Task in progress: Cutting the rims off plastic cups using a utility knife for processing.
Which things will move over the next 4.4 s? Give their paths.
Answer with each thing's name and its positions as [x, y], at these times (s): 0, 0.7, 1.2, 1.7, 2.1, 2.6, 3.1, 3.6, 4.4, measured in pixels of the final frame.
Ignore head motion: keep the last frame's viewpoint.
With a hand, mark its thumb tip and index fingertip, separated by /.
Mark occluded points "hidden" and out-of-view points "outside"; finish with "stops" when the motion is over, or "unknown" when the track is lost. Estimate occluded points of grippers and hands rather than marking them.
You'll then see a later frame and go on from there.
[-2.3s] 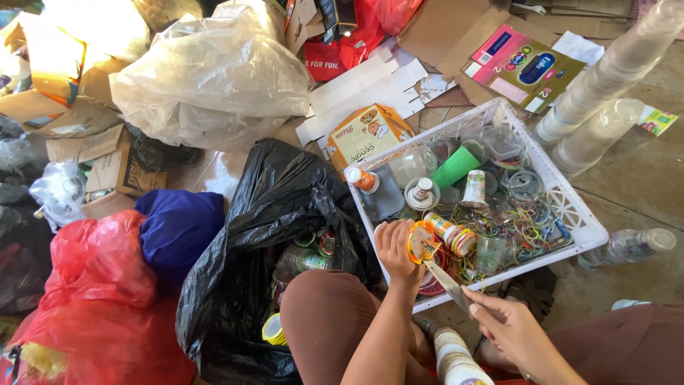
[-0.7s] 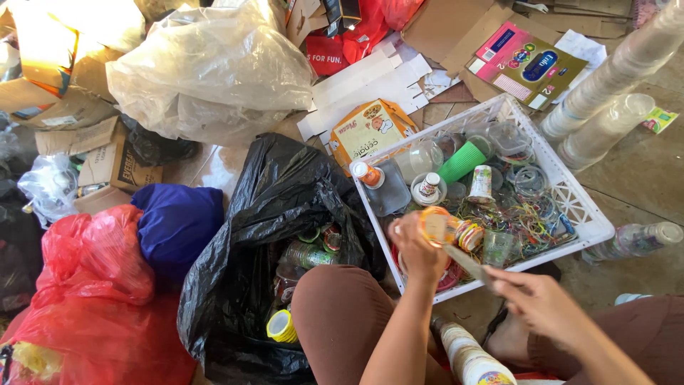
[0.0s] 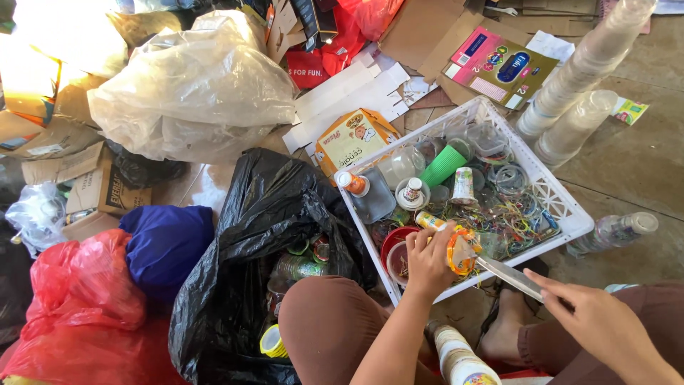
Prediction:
orange-rimmed printed plastic cup: [457, 252] [448, 253] [447, 252] [445, 250] [442, 248] [438, 249] [436, 246] [419, 234] [447, 242]
metal knife: [524, 282] [507, 286] [505, 286] [498, 290] [487, 292] [484, 290] [476, 290] [478, 290] [493, 254]
left hand: [464, 251]/[451, 225] [450, 253]/[448, 230] [452, 251]/[451, 231] [451, 251]/[447, 229] [446, 245]/[440, 226] [444, 247]/[435, 229] [446, 241]/[431, 225] [422, 233]/[411, 216] [464, 246]/[443, 223]
right hand: [546, 302]/[529, 278] [527, 302]/[513, 282] [525, 305]/[512, 284] [516, 305]/[502, 283] [505, 307]/[493, 287] [505, 308]/[494, 288] [498, 305]/[483, 287] [483, 289]/[471, 268] [494, 275]/[490, 271]

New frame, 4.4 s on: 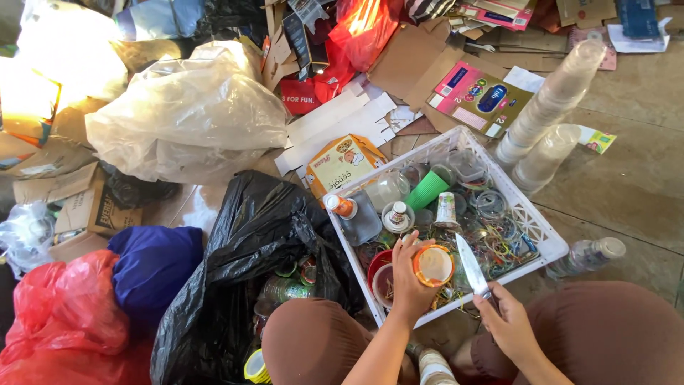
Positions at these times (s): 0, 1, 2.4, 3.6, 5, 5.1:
orange-rimmed printed plastic cup: [432, 266] [432, 266] [413, 263] stops
metal knife: [477, 278] [476, 259] [457, 297] [453, 305] stops
left hand: [448, 270]/[427, 248] [444, 282]/[426, 248] [416, 268]/[415, 245] [415, 261]/[406, 237] stops
right hand: [478, 299]/[474, 295] [479, 279]/[475, 272] [472, 310]/[455, 290] [465, 314]/[449, 294] stops

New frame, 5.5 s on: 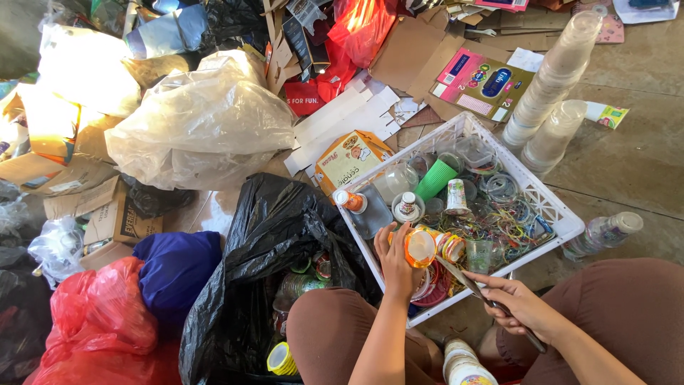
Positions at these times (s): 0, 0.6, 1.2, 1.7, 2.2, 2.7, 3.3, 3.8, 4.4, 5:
orange-rimmed printed plastic cup: [418, 248] [416, 254] [426, 248] [425, 254] [424, 253] [419, 254] [411, 255] [413, 255] [433, 249] [463, 269]
metal knife: [478, 291] [471, 275] [478, 279] [474, 281] [472, 282] [465, 291] [453, 296] [463, 309] [506, 272] [503, 267]
left hand: [425, 252]/[410, 224] [419, 261]/[425, 242] [433, 262]/[419, 233] [432, 260]/[420, 237] [431, 260]/[423, 237] [423, 252]/[416, 236] [414, 250]/[405, 236] [413, 258]/[407, 236] [440, 261]/[430, 230] [473, 281]/[467, 246]
right hand: [485, 292]/[467, 273] [495, 296]/[472, 271] [489, 290]/[477, 263] [492, 295]/[471, 267] [491, 296]/[469, 272] [484, 303]/[463, 282] [469, 307]/[450, 285] [464, 305]/[448, 286] [509, 267]/[503, 251] [505, 270]/[498, 256]

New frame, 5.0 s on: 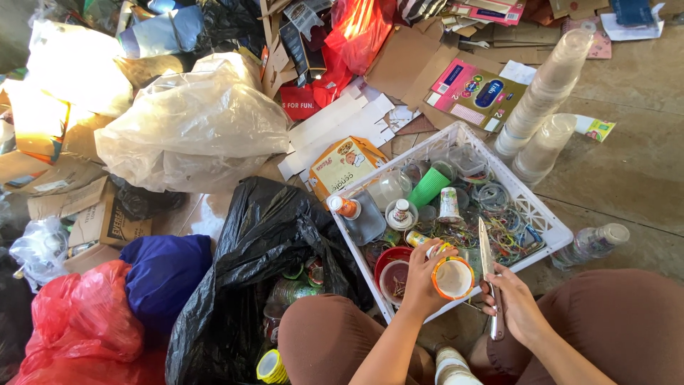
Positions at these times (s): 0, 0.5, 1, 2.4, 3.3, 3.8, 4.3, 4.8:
orange-rimmed printed plastic cup: [451, 276] [400, 266] [440, 264] [464, 276] [466, 266] [461, 278] [455, 300] [452, 302]
metal knife: [489, 275] [491, 263] [495, 270] [495, 266] [499, 261] [500, 295] [487, 273] [478, 276]
left hand: [461, 288]/[456, 254] [403, 271]/[394, 267] [447, 283]/[434, 247] unknown
right hand: [491, 278]/[485, 264] [494, 270]/[490, 259] [485, 274]/[479, 264] [481, 282]/[483, 282] [483, 270]/[486, 271] [480, 285]/[481, 282] [496, 269]/[481, 278] [482, 277]/[470, 279]

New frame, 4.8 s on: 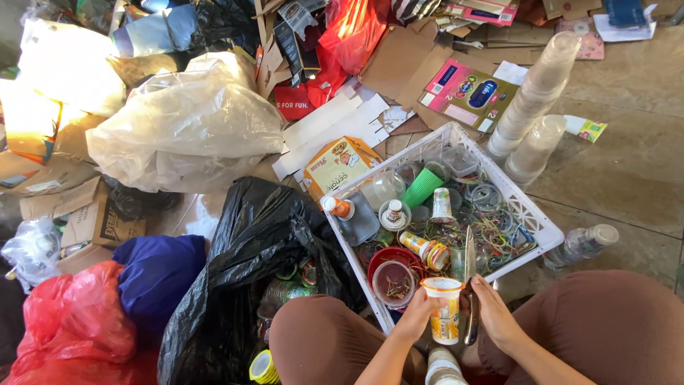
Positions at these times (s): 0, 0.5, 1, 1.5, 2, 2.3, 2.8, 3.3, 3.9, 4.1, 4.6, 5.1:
orange-rimmed printed plastic cup: [444, 308] [445, 305] [447, 307] [447, 307] [445, 305] [441, 302] [433, 295] [429, 294] [450, 302] [452, 304] [437, 296] [437, 294]
metal knife: [470, 282] [472, 287] [472, 298] [474, 306] [472, 304] [473, 307] [465, 306] [459, 301] [476, 294] [476, 295] [469, 301] [467, 293]
left hand: [441, 301]/[447, 290] [460, 314]/[457, 294] [461, 322]/[452, 290] [459, 321]/[454, 289] [458, 316]/[455, 291] [453, 310]/[450, 288] [443, 299]/[437, 277] [432, 293]/[431, 274] [461, 322]/[451, 281] [462, 327]/[453, 283] [451, 310]/[443, 276] [451, 305]/[443, 278]
right hand: [474, 283]/[462, 285] [477, 280]/[460, 284] [476, 282]/[460, 292] [472, 283]/[458, 295] [470, 283]/[456, 297] [470, 285]/[466, 306] [465, 290]/[464, 311] [466, 294]/[457, 310] [479, 290]/[464, 293] [481, 288]/[468, 296] [470, 293]/[462, 306] [473, 284]/[460, 301]

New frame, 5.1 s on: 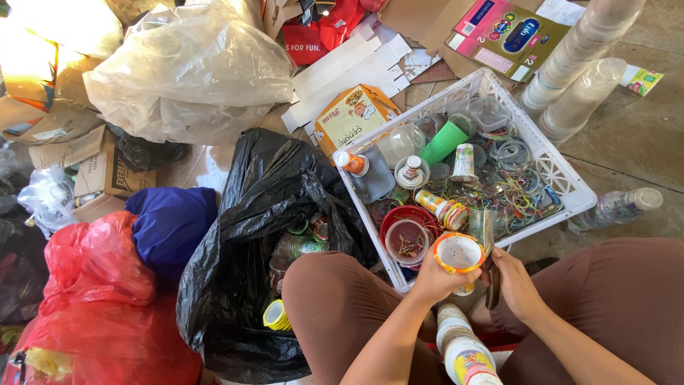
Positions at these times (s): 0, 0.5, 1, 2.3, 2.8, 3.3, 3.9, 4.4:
orange-rimmed printed plastic cup: [460, 260] [466, 263] [457, 257] [475, 259] [467, 258] [454, 249] [467, 255] [470, 255]
left hand: [474, 273]/[467, 244] [477, 279]/[475, 251] [473, 268]/[465, 243] [489, 278]/[481, 251] [478, 276]/[480, 252] [471, 262]/[456, 232] [473, 278]/[469, 240] [476, 277]/[472, 241]
right hand: [498, 250]/[482, 266] [500, 252]/[481, 253] [493, 255]/[485, 276] [505, 247]/[493, 249] [499, 253]/[482, 256] [493, 253]/[479, 269] [504, 248]/[485, 247] [504, 247]/[486, 244]

